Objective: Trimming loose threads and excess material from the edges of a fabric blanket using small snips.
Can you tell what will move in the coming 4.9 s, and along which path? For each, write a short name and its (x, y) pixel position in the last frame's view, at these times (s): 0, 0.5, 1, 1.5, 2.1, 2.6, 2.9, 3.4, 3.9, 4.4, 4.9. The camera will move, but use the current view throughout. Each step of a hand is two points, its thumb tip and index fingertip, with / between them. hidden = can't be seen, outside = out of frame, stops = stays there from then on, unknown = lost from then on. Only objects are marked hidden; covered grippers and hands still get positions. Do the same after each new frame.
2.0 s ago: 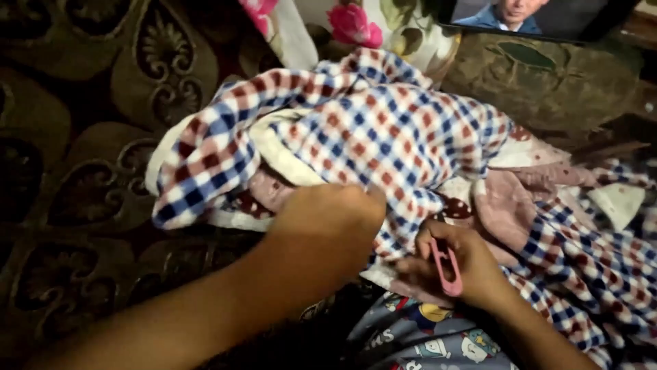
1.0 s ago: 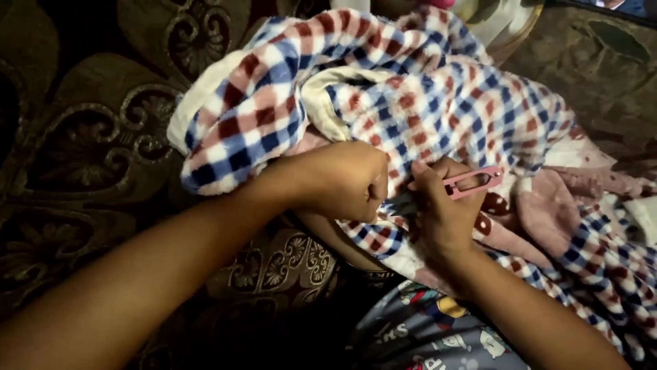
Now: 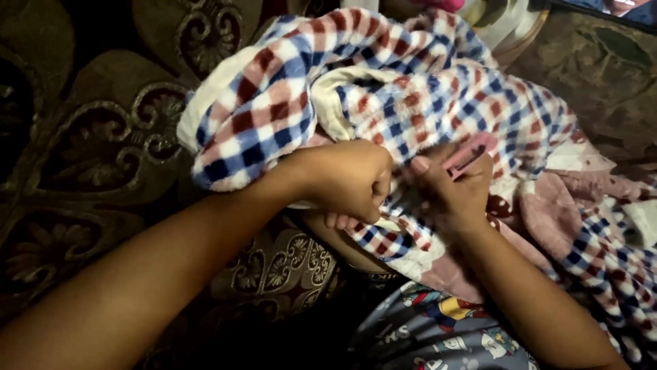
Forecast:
pink thread snips: (464, 161) (425, 184) (439, 175) (442, 168) (437, 168) (439, 169) (436, 172) stops
right hand: (420, 156)/(431, 181) (411, 224)/(397, 192) (425, 206)/(413, 181) (424, 197)/(421, 180) (414, 195)/(413, 178) (416, 196)/(416, 181) (415, 199)/(415, 185) (410, 202)/(412, 191) (416, 191)/(414, 174) (409, 198)/(408, 181) (409, 196)/(408, 180)

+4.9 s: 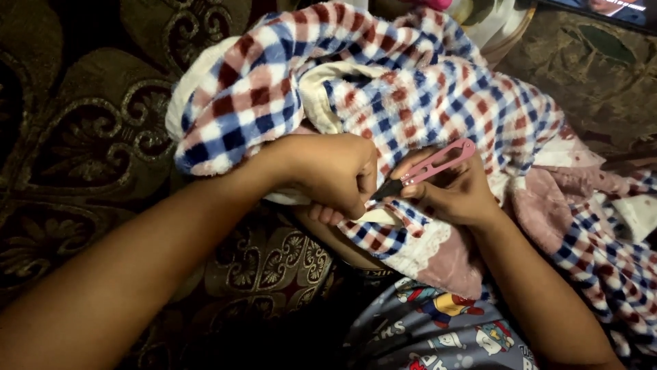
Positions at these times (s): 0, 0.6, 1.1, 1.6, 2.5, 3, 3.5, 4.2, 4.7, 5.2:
pink thread snips: (425, 169) (426, 167) (425, 171) (424, 172) (442, 153) (418, 169) (415, 172) (408, 176) (420, 167) (420, 168)
left hand: (346, 211)/(341, 223) (345, 211)/(337, 223) (345, 212)/(338, 224) (344, 209)/(337, 221) (345, 201)/(341, 207) (339, 202)/(332, 211) (338, 202)/(330, 213) (333, 206)/(328, 214) (330, 205)/(323, 214) (329, 207)/(323, 214)
right hand: (401, 192)/(400, 177) (406, 188)/(404, 168) (400, 192)/(400, 172) (397, 193)/(399, 175) (443, 164)/(414, 144) (399, 187)/(393, 173) (388, 192)/(386, 179) (379, 192)/(381, 183) (396, 181)/(394, 170) (395, 183)/(392, 170)

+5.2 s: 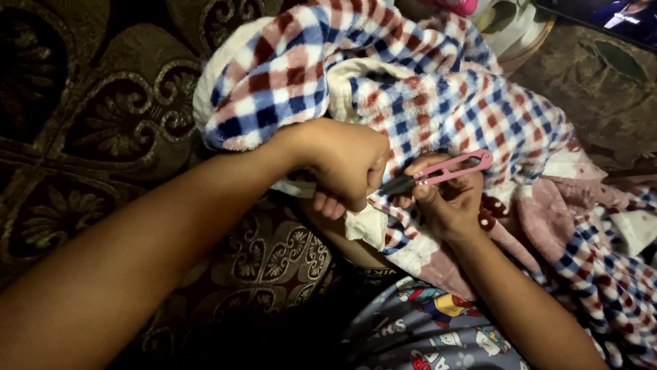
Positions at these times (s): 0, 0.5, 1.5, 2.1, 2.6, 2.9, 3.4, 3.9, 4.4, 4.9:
pink thread snips: (437, 173) (430, 176) (436, 174) (429, 171) (428, 171) (431, 170) (426, 176) (426, 176) (427, 169) (415, 163)
left hand: (346, 203)/(340, 210) (344, 202)/(337, 210) (344, 204)/(336, 210) (338, 202)/(333, 210) (338, 204)/(332, 208) (337, 204)/(332, 209) (340, 203)/(334, 208) (336, 205)/(329, 209) (329, 199)/(320, 203) (325, 199)/(314, 202)
right hand: (412, 185)/(409, 173) (392, 193)/(409, 177) (406, 189)/(408, 174) (389, 190)/(393, 173) (392, 184)/(396, 170) (397, 184)/(400, 169) (392, 193)/(405, 180) (392, 193)/(398, 179) (401, 177)/(402, 161) (387, 171)/(388, 160)

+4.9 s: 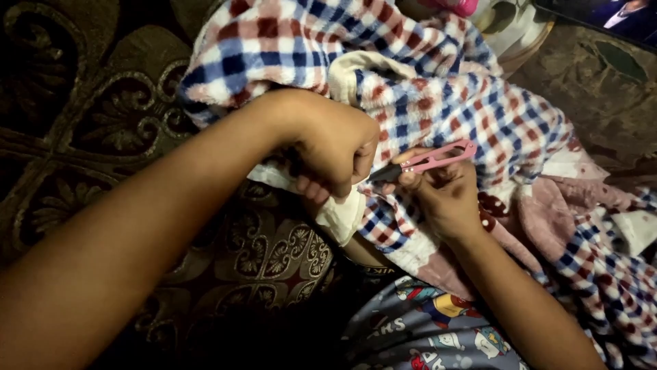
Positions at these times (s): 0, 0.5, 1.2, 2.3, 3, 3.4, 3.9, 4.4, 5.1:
checkered fleece blanket: (439, 132) (438, 130) (433, 132) (440, 129) (454, 124) (479, 164) (533, 201) (543, 188) (473, 177)
pink thread snips: (424, 162) (423, 164) (413, 170) (427, 158) (496, 146) (425, 233) (594, 305) outside (539, 222)
left hand: (334, 194)/(324, 196) (329, 190)/(319, 194) (327, 197)/(319, 199) (330, 187)/(322, 194) (376, 208)/(363, 178) (392, 178)/(387, 169) (460, 240)/(445, 235) (459, 238)/(450, 229) (448, 236)/(431, 243)
right hand: (396, 170)/(397, 159) (398, 173)/(401, 162) (383, 186)/(388, 169) (395, 163)/(399, 152) (477, 164)/(460, 178) (431, 215)/(429, 205) (611, 303)/(597, 275) outside/(579, 262) (530, 195)/(501, 206)

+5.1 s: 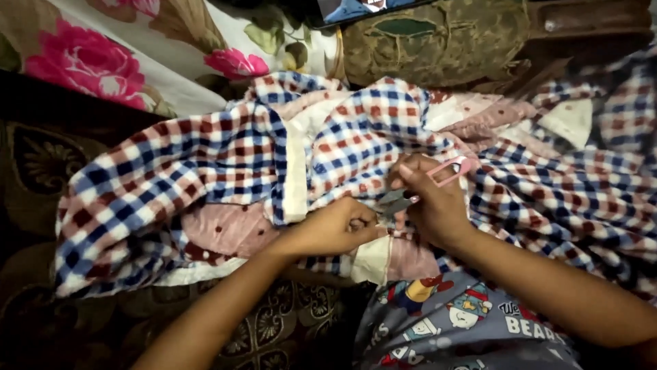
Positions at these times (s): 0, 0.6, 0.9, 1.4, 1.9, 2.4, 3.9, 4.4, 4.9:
checkered fleece blanket: (364, 170) (364, 172) (363, 172) (362, 171) (364, 173) (376, 175) hidden (391, 246) (429, 218)
pink thread snips: (429, 180) (418, 183) (418, 182) (415, 186) (420, 188) (503, 187) hidden (605, 174) outside
right hand: (405, 164)/(395, 184) (386, 180)/(395, 195) (387, 184)/(396, 198) (384, 194)/(392, 205) (408, 159)/(400, 194) (472, 170)/(452, 186) unknown

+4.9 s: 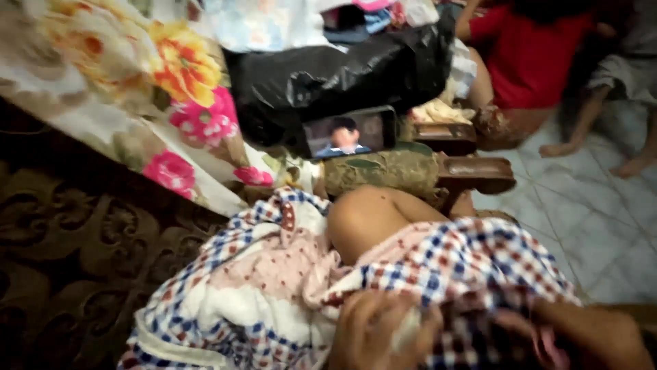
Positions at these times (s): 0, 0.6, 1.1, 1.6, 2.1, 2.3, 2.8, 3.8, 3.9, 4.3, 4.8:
checkered fleece blanket: (359, 283) (387, 281) (384, 277) stops
pink thread snips: (539, 339) (485, 286) (489, 255) (474, 271) (466, 274) (476, 262) (457, 263) (446, 274) (445, 276) (449, 272) (438, 274)
left hand: (419, 327)/(429, 313) (413, 321)/(418, 299) (403, 316)/(410, 308) (405, 321)/(407, 320) (405, 324)/(405, 323) (401, 324)/(402, 324) (395, 316)/(391, 316) (388, 322)/(386, 322) (388, 322)/(386, 323) (387, 318)/(379, 321) (384, 318)/(378, 321)
right hand: (528, 336)/(525, 312) (456, 282)/(461, 298) (455, 251)/(461, 278) (431, 268)/(454, 291) (424, 270)/(452, 295) (433, 263)/(453, 285) (417, 267)/(442, 289) (409, 275)/(436, 296) (407, 277)/(440, 295) (408, 275)/(436, 295) (402, 275)/(434, 294)

